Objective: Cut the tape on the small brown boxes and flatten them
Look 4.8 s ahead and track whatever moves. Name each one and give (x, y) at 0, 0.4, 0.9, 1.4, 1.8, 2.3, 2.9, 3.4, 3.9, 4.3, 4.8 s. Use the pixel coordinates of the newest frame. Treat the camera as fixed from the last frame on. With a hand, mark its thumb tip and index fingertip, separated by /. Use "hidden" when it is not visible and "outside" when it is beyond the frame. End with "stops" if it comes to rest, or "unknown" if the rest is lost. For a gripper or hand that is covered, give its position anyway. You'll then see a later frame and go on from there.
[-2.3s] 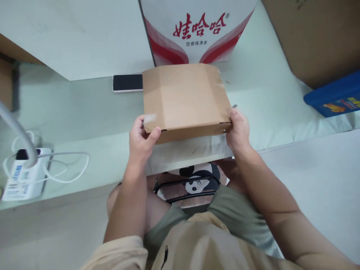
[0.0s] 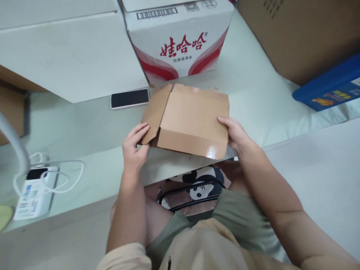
small brown cardboard box: (188, 121) (186, 120) (258, 96) (234, 26) stops
small brown cardboard box: hidden hidden hidden hidden hidden outside outside outside (79, 174) (142, 132) (163, 134)
left hand: (148, 143)/(151, 129) (152, 136)/(147, 129) (142, 132)/(143, 133) (147, 130)/(147, 132) (136, 130)/(138, 134) (66, 154)/(72, 162) (22, 177)/(36, 190) (10, 193)/(22, 201) (59, 151)/(86, 143) (108, 157)/(119, 141) (113, 159)/(118, 163)
right hand: (216, 118)/(213, 118) (225, 119)/(222, 116) (279, 121)/(280, 124) unknown

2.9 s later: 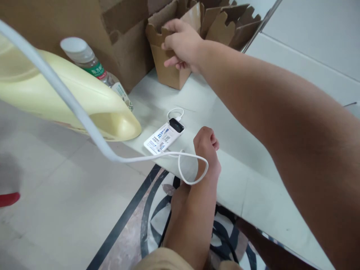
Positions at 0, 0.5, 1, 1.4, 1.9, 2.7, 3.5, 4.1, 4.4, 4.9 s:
small brown cardboard box: (172, 49) (255, 92) outside outside outside outside outside outside outside outside
left hand: (213, 129)/(205, 143) (204, 135)/(202, 146) (311, 158)/(302, 159) outside/(355, 192) (357, 209)/(334, 206) (341, 194)/(331, 182) (284, 158)/(293, 156) (301, 172)/(287, 172) (286, 179)/(286, 183) (303, 196)/(291, 183)
right hand: (169, 47)/(166, 31) (290, 103)/(296, 76) outside outside outside outside outside/(357, 214) outside outside outside

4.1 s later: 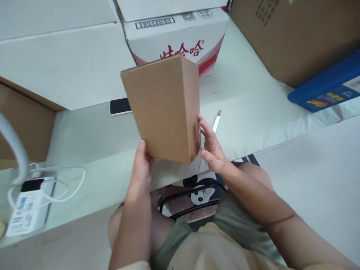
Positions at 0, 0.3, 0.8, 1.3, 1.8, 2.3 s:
white utility knife: (217, 122) (217, 122) (217, 122) (217, 122) (212, 122) (213, 177)
small brown cardboard box: (166, 109) (179, 117) (180, 122) (168, 127) stops
left hand: (142, 139)/(152, 139) (158, 143)/(165, 143) (167, 148)/(166, 141) (171, 162)/(176, 150) (173, 162)/(177, 151) (181, 164)/(176, 151)
right hand: (200, 156)/(200, 122) (204, 151)/(193, 132) (201, 145)/(190, 142) (212, 131)/(206, 129) (213, 126)/(208, 118) (205, 176)/(207, 176)

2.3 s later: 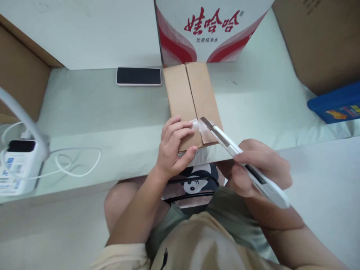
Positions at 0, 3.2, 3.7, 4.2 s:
white utility knife: (247, 165) hidden (244, 113) (235, 108)
small brown cardboard box: (192, 103) (195, 102) (187, 99) (171, 89)
left hand: (197, 148)/(195, 133) (200, 145)/(196, 128) (188, 143)/(179, 128) (132, 120)/(122, 112)

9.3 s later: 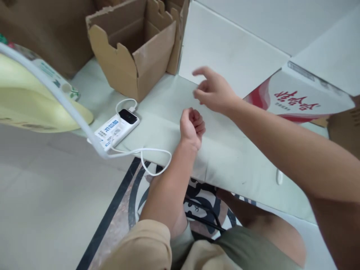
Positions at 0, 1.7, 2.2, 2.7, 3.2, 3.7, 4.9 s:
small brown cardboard box: (135, 49) (225, 155) (214, 147) (234, 140) (257, 131) (236, 137) (236, 137)
left hand: (192, 107)/(193, 119) (261, 133)/(259, 134) (249, 124)/(245, 122) unknown
right hand: (197, 97)/(189, 77) (301, 174)/(300, 167) (308, 179)/(300, 168) unknown

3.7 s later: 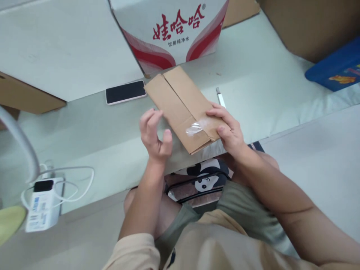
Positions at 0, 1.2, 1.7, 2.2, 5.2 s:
white utility knife: (221, 99) hidden (237, 156) (261, 111) hidden
small brown cardboard box: (183, 107) (185, 107) (187, 108) (184, 111) (174, 103)
left hand: (171, 128)/(169, 117) (185, 129)/(184, 114) (183, 133)/(184, 117) (177, 139)/(179, 120) (142, 116)/(143, 116)

